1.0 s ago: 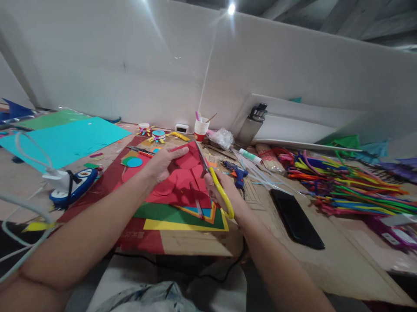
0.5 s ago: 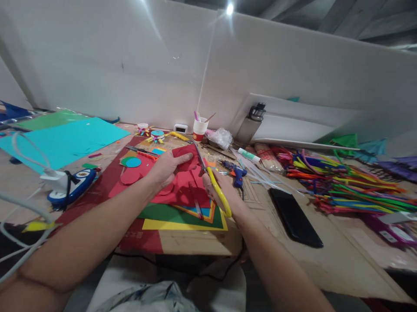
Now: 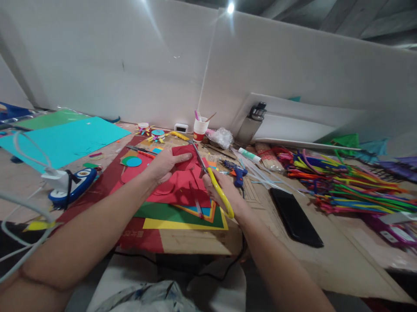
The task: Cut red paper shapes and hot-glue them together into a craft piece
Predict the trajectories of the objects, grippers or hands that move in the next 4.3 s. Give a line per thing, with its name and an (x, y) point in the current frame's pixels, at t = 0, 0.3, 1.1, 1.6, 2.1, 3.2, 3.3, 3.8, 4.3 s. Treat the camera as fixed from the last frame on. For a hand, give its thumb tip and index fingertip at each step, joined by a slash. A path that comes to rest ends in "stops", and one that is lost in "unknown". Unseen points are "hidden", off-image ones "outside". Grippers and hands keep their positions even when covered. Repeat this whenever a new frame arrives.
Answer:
left hand: (196, 156)/(194, 151) (195, 156)/(193, 153) (196, 160)/(196, 157) (196, 157)/(196, 157) (197, 160)/(196, 159) (195, 164)/(192, 164) (194, 164)/(192, 165) (193, 165)/(189, 165) (198, 152)/(195, 151)

